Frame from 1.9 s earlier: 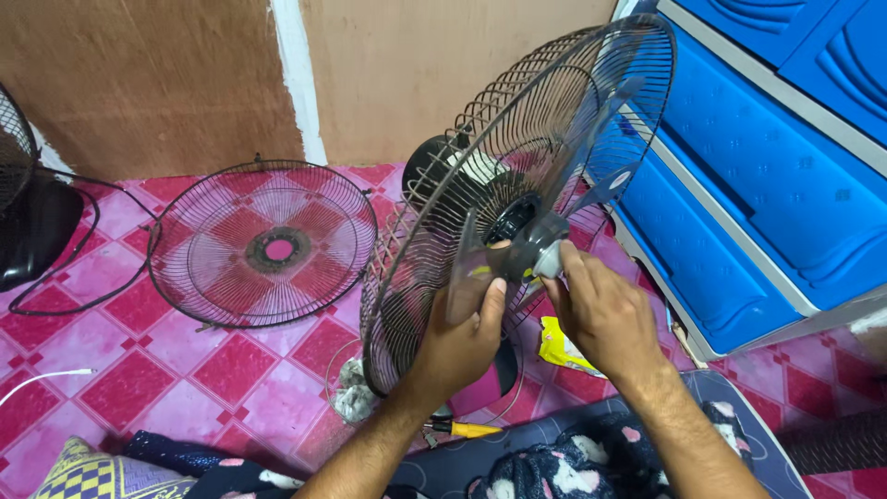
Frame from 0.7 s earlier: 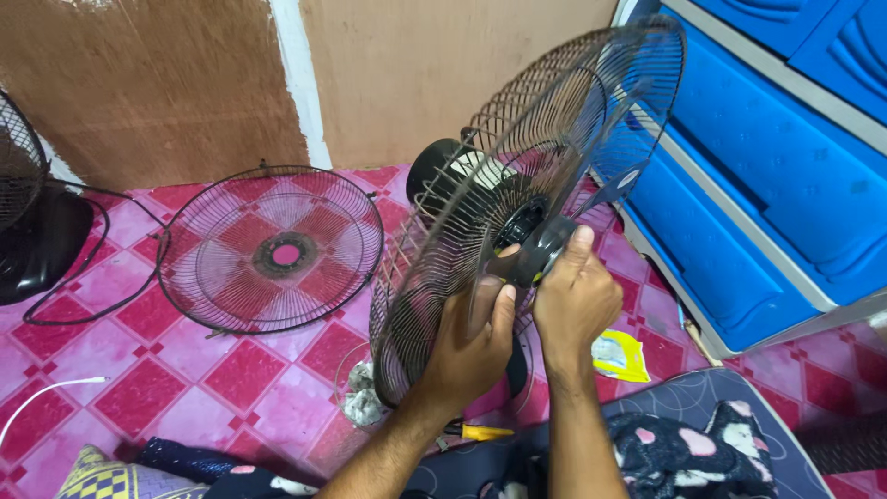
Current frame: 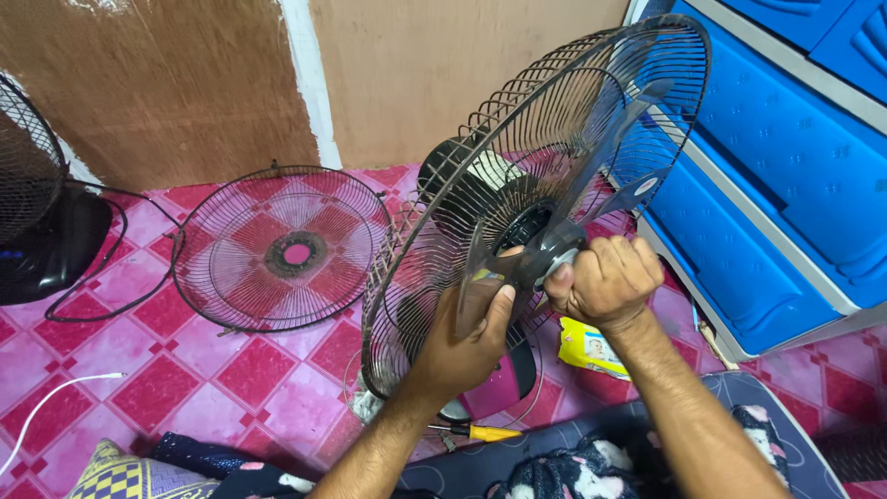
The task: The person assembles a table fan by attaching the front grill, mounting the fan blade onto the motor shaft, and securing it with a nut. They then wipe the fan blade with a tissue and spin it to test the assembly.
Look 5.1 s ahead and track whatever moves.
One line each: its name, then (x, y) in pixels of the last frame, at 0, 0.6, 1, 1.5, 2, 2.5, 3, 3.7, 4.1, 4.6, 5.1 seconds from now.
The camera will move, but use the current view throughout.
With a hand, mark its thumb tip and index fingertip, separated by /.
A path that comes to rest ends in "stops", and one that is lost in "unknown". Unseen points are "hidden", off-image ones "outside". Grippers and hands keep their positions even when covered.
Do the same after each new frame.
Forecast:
table fan with black wire guard and magenta base: (499, 222) (517, 226) (513, 217) (524, 211) (513, 210) (514, 208) (516, 214) stops
translucent grey fan blade: (543, 252) (551, 265) (507, 258) (516, 260) stops
white plastic blade nut: (561, 265) (519, 284) stops
white wet wipe: hidden hidden hidden hidden hidden hidden hidden (651, 357) (595, 439) (547, 413) (515, 417)
left hand: (507, 291)/(520, 260) (498, 290)/(501, 259) (443, 255)/(443, 248) (449, 255)/(443, 252) (456, 268)/(443, 253) (449, 266)/(432, 267) (442, 276)/(434, 271) (468, 301)/(468, 299) (569, 446)/(552, 395) (521, 367)/(528, 376) (521, 381)/(522, 361)
right hand: (562, 259)/(589, 276) (532, 343)/(548, 345) (567, 368)/(575, 375) (609, 348)/(618, 347) (591, 363)/(580, 354) (581, 367)/(583, 366) (583, 370)/(583, 363) (716, 322)/(707, 331) (607, 367)/(593, 368) (624, 354)/(609, 347) (541, 417)/(516, 386)

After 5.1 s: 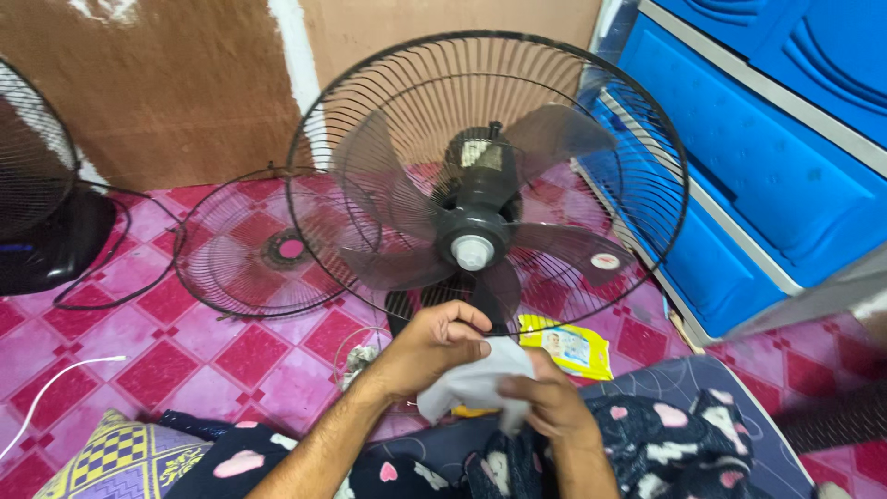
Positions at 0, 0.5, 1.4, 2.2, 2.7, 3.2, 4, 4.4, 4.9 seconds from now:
translucent grey fan blade: (474, 236) (474, 236) (474, 236) (471, 236) (454, 240) (458, 237) (478, 230) (467, 231) (481, 230)
white wet wipe: (480, 383) (610, 305) (592, 201) (522, 229) (460, 226) (471, 219) (522, 249) (457, 235) (509, 267)
left hand: (483, 348)/(486, 331) (377, 261)/(351, 233) (304, 228)/(307, 215) (425, 260)/(426, 233) (417, 263)/(421, 233) (413, 253)/(417, 227) (435, 258)/(433, 235) (422, 270)/(430, 249) (438, 265)/(437, 242)
right hand: (504, 382)/(484, 358) (634, 333)/(630, 292) (592, 228)/(581, 245) (492, 252)/(504, 224) (444, 272)/(444, 230) (468, 268)/(451, 223) (505, 281)/(511, 249) (443, 282)/(444, 243) (497, 310)/(505, 277)

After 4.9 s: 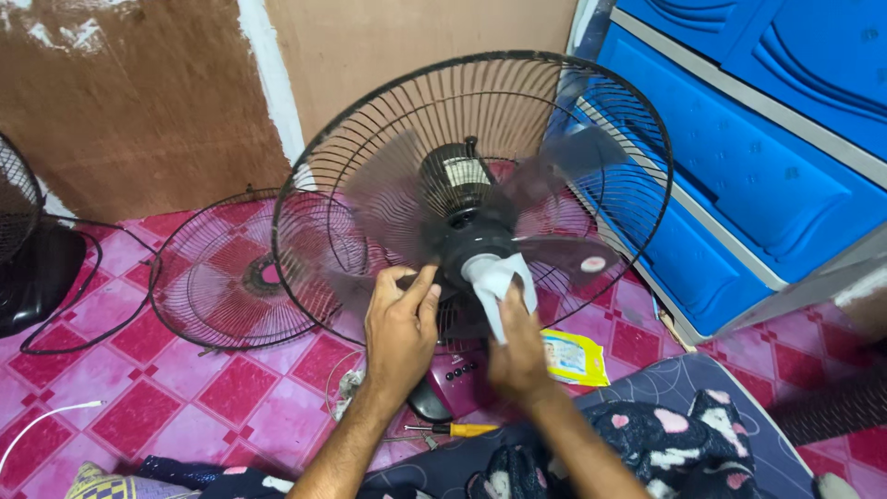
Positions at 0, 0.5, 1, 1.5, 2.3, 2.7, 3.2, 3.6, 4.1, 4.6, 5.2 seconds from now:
translucent grey fan blade: (475, 254) (471, 259) (459, 261) (468, 260) stops
white wet wipe: (504, 286) (513, 321) (502, 255) (522, 287) (540, 295) (508, 306) (510, 321) (499, 351) (494, 307) (486, 355) (502, 352)
right hand: (496, 330)/(502, 297) (522, 358)/(537, 320) (497, 282)/(498, 244) (497, 319)/(498, 287) (509, 326)/(525, 296) (522, 299)/(538, 275) (523, 304)/(516, 294) (514, 333)/(506, 322) (515, 287)/(508, 272) (495, 345)/(494, 325) (512, 348)/(517, 325)

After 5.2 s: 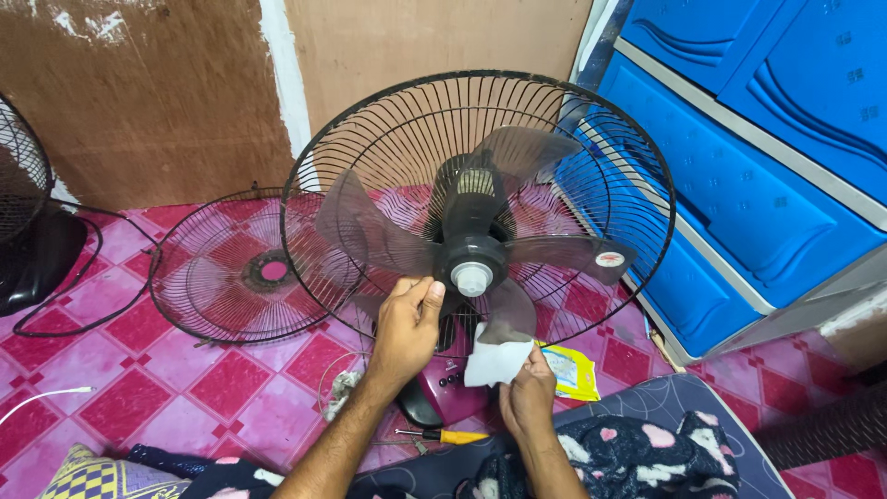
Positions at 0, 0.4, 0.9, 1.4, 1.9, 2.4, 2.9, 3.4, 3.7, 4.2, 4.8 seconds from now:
translucent grey fan blade: (473, 263) (471, 262) (475, 265) (476, 261) (468, 260) (473, 259) (477, 260) (479, 264) (481, 269) (477, 251) (493, 212)
white wet wipe: (498, 359) (498, 353) (520, 377) (600, 312) (508, 241) (644, 206) (523, 219) (609, 258) (619, 269) (593, 266) (578, 220)
left hand: (438, 285)/(435, 280) (443, 288)/(439, 284) (446, 285)/(441, 279) (456, 290)/(443, 302) (459, 289)/(442, 307) (461, 289)/(442, 310) (461, 290)/(441, 278) (461, 289)/(439, 276) (463, 293)/(440, 280) (464, 281)/(448, 282) (467, 274)/(452, 257)
right hand: (508, 356)/(513, 333) (506, 343)/(507, 330) (529, 376)/(516, 354) (614, 326)/(627, 311) (492, 271)/(493, 245) (611, 233)/(632, 201) (521, 258)/(506, 230) (612, 260)/(618, 244) (632, 280)/(637, 269) (651, 267)/(628, 263) (611, 220)/(590, 200)

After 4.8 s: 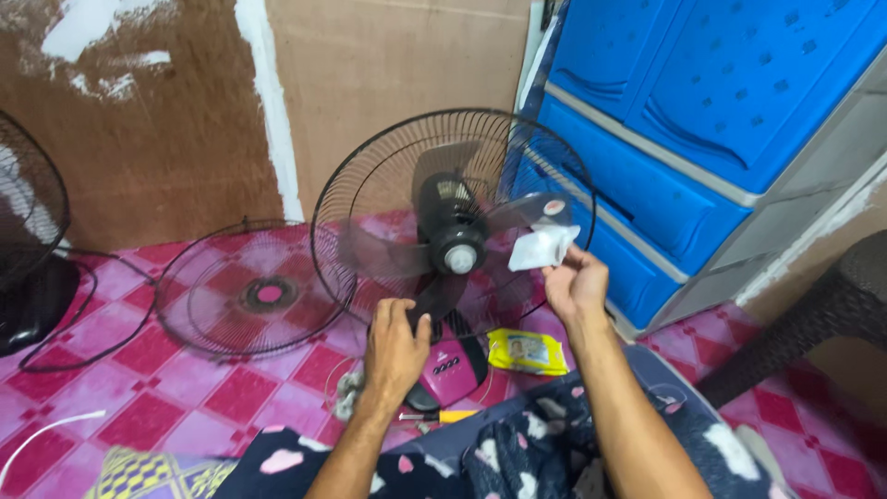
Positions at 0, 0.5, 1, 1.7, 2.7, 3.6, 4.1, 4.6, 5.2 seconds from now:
table fan with black wire guard and magenta base: (452, 229) (452, 229) (452, 229) (452, 229) (452, 229) (430, 276) stops
translucent grey fan blade: (457, 248) (466, 269) (459, 301) (449, 306) (437, 309) (437, 315) stops
white wet wipe: (542, 247) (545, 241) (541, 282) (598, 320) (501, 390) (383, 375) (403, 363) (383, 373) (442, 413)
left hand: (426, 317)/(410, 301) (500, 293)/(440, 232) (489, 332)/(463, 273) (483, 329)/(435, 261) (478, 398)/(471, 379) (382, 394)/(385, 372) (418, 397)/(416, 355) (412, 395)/(397, 357) (404, 386)/(420, 380)
right hand: (573, 244)/(552, 226) (571, 247)/(561, 214) (549, 293)/(558, 270) (616, 311)/(610, 291) (542, 374)/(506, 338) (525, 371)/(543, 323) (503, 375)/(520, 328) (503, 379)/(516, 334) (515, 374)/(525, 332)

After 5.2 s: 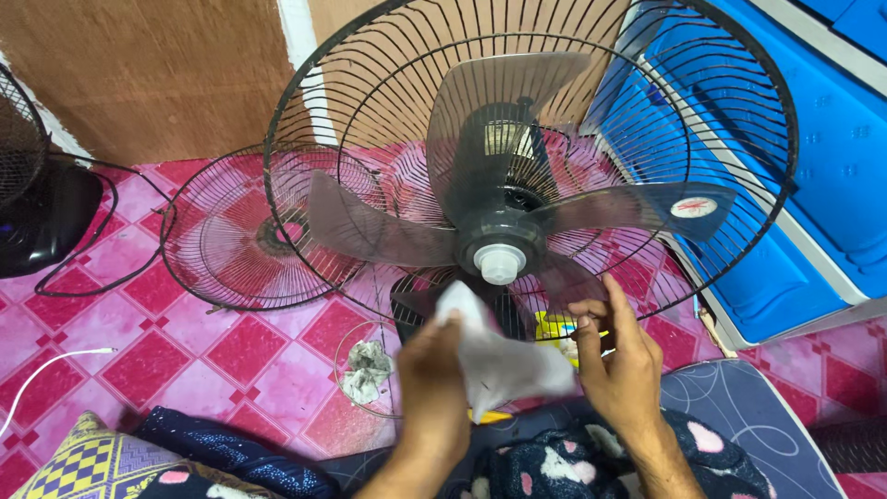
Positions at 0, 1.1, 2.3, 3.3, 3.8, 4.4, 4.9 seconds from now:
white wet wipe: (496, 353) (463, 286) (443, 308) (393, 182) (408, 198) (401, 199) (328, 172)
left hand: (455, 317)/(470, 312) (467, 308)/(474, 289) (410, 302)/(435, 290) (425, 228)/(425, 168) (423, 242)/(444, 195) (402, 257)/(426, 218) (317, 237)/(311, 223)
right hand: (584, 321)/(605, 275) (570, 325)/(596, 278) (570, 332)/(605, 278) (576, 325)/(607, 273) (579, 326)/(613, 272) (584, 319)/(615, 270) (593, 315)/(625, 265)

